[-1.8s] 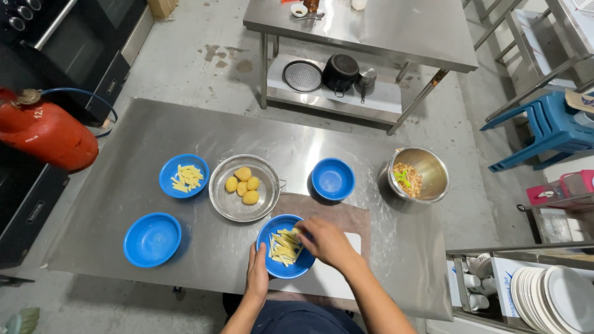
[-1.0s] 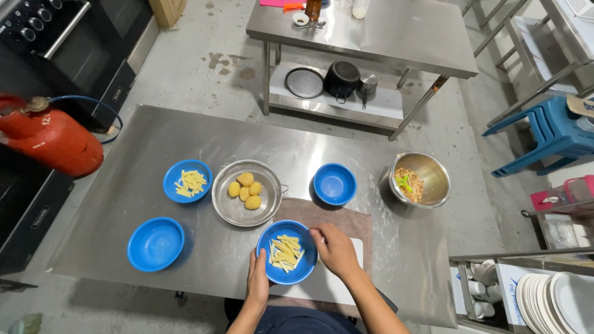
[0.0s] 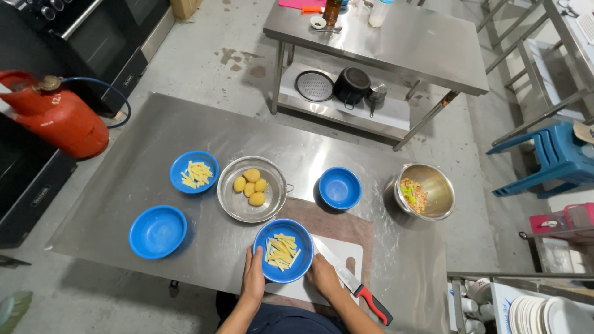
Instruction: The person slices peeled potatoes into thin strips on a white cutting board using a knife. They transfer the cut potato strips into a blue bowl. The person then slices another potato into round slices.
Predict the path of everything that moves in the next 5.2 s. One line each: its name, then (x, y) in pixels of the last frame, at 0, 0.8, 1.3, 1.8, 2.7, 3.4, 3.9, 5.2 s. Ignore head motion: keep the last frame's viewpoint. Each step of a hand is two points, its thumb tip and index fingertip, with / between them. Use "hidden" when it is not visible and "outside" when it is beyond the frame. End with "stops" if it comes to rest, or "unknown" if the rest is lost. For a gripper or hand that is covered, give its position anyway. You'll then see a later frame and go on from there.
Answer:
right hand: (309, 271)/(309, 262) (323, 255)/(325, 254) (302, 245)/(305, 239) (282, 263)/(283, 258) (285, 266)/(291, 247) (290, 262)/(297, 243) (293, 258)/(299, 249) (294, 227)/(295, 222)

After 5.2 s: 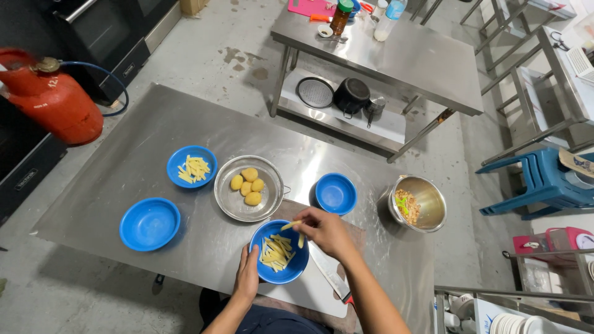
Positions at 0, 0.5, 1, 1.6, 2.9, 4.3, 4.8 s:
small bunch of potato strips: (293, 228) (274, 243) hidden hidden hidden hidden hidden
right hand: (296, 225)/(297, 220) (276, 248)/(275, 237) (282, 250)/(281, 239) (298, 234)/(297, 229) (301, 274)/(304, 266) (284, 255)/(284, 241) (274, 265)/(276, 254)

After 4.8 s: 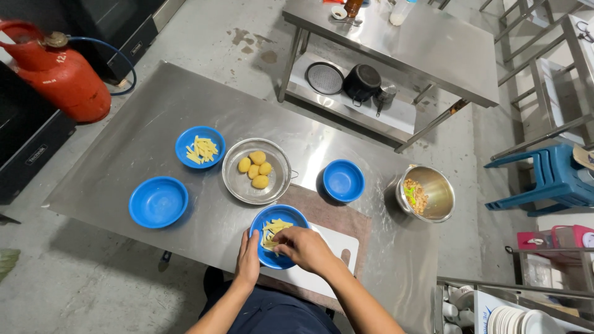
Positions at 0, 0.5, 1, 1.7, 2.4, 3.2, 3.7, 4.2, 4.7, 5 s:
blue bowl of potato strips: (278, 237) (267, 222) (246, 206) (271, 217) (283, 215) (284, 217) (286, 215) (275, 226) (271, 234) (271, 234)
left hand: (253, 231)/(259, 224) (239, 223)/(246, 216) (217, 212)/(223, 204) (241, 217)/(248, 209) (246, 211)/(258, 202) (248, 211)/(257, 203) (251, 210)/(262, 202) (251, 217)/(257, 215) (252, 216)/(241, 210) (249, 205)/(263, 230)
right hand: (277, 249)/(278, 239) (307, 217)/(303, 213) (320, 215)/(317, 215) (320, 200)/(307, 210) (369, 185)/(340, 220) (337, 186)/(324, 221) (322, 178)/(324, 183) (296, 218)/(296, 215) (297, 218)/(301, 214) (302, 200)/(305, 229)

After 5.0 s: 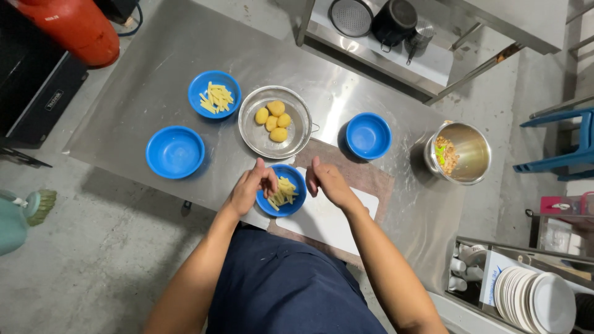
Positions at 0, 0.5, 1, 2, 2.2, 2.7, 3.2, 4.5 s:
blue bowl of potato strips: (282, 191) (282, 191) (282, 191) (289, 158) (295, 150) (305, 162) (315, 162) (321, 76)
left hand: (258, 161)/(272, 188) (240, 182)/(253, 201) (254, 177)/(259, 197) (242, 143)/(246, 159) (225, 127)/(233, 150) (216, 131)/(228, 157) (229, 130)/(235, 157) (231, 220)/(228, 230)
right hand: (313, 159)/(315, 188) (341, 175)/(331, 207) (324, 172)/(320, 202) (335, 150)/(336, 154) (362, 135)/(362, 143) (383, 134)/(385, 154) (397, 133)/(395, 155) (345, 84)/(353, 85)

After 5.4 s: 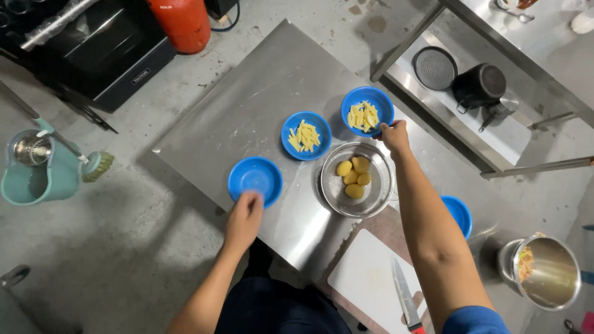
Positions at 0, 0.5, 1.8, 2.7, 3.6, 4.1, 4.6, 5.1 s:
blue bowl of potato strips: (368, 111) (368, 111) (339, 117) stops
blue bowl of potato strips: (306, 135) (311, 138) (304, 83) (296, 90) stops
peeled potato: (364, 179) (364, 179) (364, 179) (364, 179) (364, 179) (364, 179) (364, 179) (365, 218)
left hand: (261, 199)/(259, 196) (292, 139)/(283, 135) (282, 88)/(277, 90) (308, 252)/(308, 253) (355, 248)/(348, 239) (369, 214)/(360, 197) (363, 208)/(348, 189) (370, 225)/(363, 208)
right hand: (382, 122)/(390, 123) (384, 123)/(393, 126) (380, 126)/(386, 130) (374, 323)/outside outside outside outside outside

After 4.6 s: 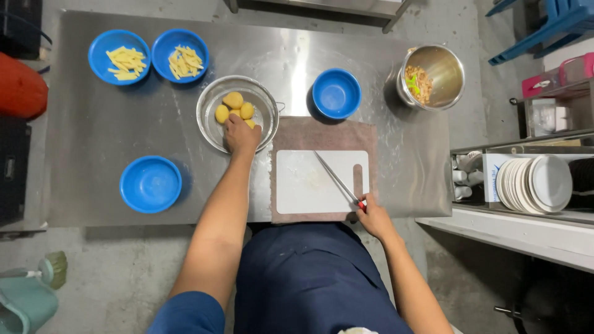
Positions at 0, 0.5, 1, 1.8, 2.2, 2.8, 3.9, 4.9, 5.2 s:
knife with red and black handle: (343, 186) (344, 179) (343, 178) (329, 185) (328, 185) (327, 185) (327, 182) (312, 179) (310, 177)
peeled potato: (247, 110) (255, 131) (314, 182) (315, 182) (315, 181) (316, 181) stops
left hand: (258, 124)/(234, 116) (264, 133)/(248, 122) (320, 188)/(311, 175) (321, 189)/(315, 181) stops
right hand: (359, 210)/(362, 200) (359, 199)/(359, 191) (358, 198)/(361, 192) (349, 205)/(351, 197) (348, 206)/(352, 201) (346, 205)/(350, 200) (348, 203)/(350, 197) (333, 198)/(335, 193) (329, 196)/(334, 191)

